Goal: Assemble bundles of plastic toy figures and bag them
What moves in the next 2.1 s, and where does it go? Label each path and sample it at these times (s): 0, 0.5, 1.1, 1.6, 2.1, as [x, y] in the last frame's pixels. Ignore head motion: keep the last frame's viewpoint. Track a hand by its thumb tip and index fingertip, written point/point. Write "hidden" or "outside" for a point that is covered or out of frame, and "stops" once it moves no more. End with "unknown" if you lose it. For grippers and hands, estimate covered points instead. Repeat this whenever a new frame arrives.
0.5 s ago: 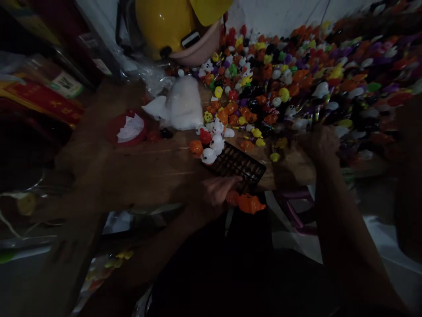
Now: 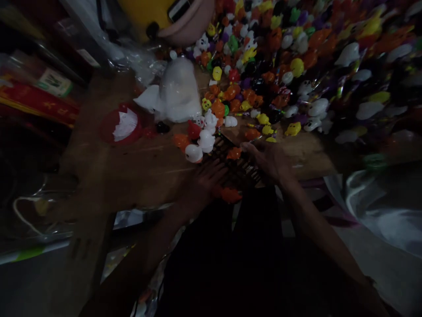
orange pumpkin toy with white collar: [235, 154] [239, 154] [237, 135] [229, 128] [233, 132]
right hand: [242, 144]/[248, 157] [250, 149]/[241, 145] [243, 149]/[238, 146] [219, 144]/[218, 144] [221, 145]/[220, 142]

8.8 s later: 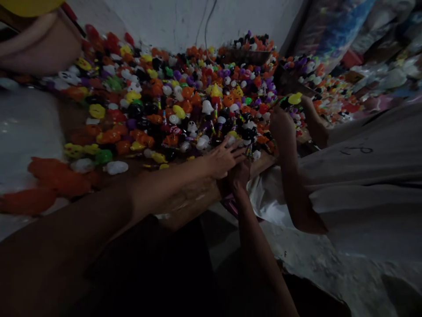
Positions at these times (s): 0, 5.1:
right hand: [229, 161]/[229, 158] [171, 153]/[168, 155]

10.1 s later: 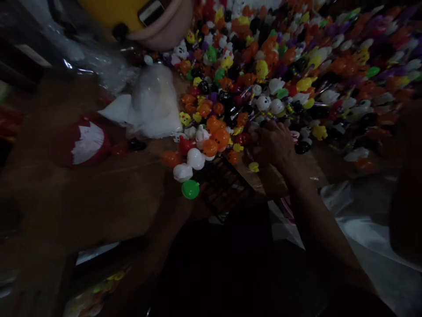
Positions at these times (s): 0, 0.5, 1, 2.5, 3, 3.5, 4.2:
red toy with white collar: [243, 139] [236, 169] [226, 167] hidden hidden [117, 243] [192, 210]
right hand: [254, 139]/[256, 138] [231, 173]/[230, 165] [225, 181]/[221, 178] [286, 136]/[280, 136] [284, 128]/[280, 131] [199, 175]/[195, 174] [190, 210]/[190, 200]

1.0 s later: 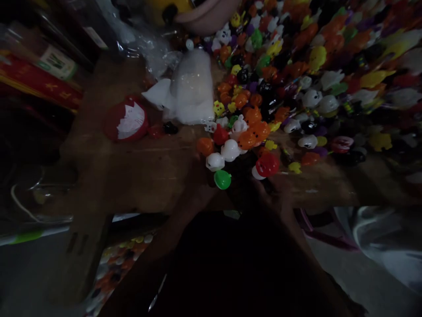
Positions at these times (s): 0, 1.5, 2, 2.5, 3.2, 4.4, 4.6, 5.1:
red toy with white collar: [266, 166] hidden hidden [165, 223] [241, 211] [254, 165] [243, 173] [245, 175]
right hand: [255, 180]/[251, 175] [334, 141]/[325, 141] [342, 131]/[333, 134] [232, 169]/[227, 166] [223, 202]/[225, 192] [236, 173]/[233, 169] [237, 175]/[234, 178] [271, 171]/[264, 163]

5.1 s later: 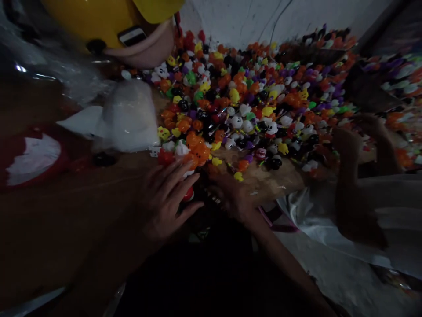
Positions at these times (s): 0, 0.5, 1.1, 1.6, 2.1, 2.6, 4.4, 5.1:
dark stick toy with purple collar: hidden hidden hidden hidden [246, 161] [204, 193] [186, 178] hidden
orange pumpkin toy with purple collar: [243, 165] [243, 165] [243, 165] [243, 165] [243, 165] [243, 165] [231, 150] [231, 206]
left hand: [195, 195]/[201, 174] [188, 193]/[198, 176] [176, 178]/[190, 169] [188, 192]/[201, 175] [188, 184]/[194, 167] [183, 173]/[187, 166] [183, 169]/[184, 167] [184, 163]/[182, 167]
right hand: [215, 183]/[208, 176] [253, 145]/[248, 145] [217, 183]/[212, 183] [190, 181]/[188, 181] [256, 157]/[248, 153] [218, 201]/[216, 198] [242, 158]/[240, 153] [215, 265]/[187, 258]

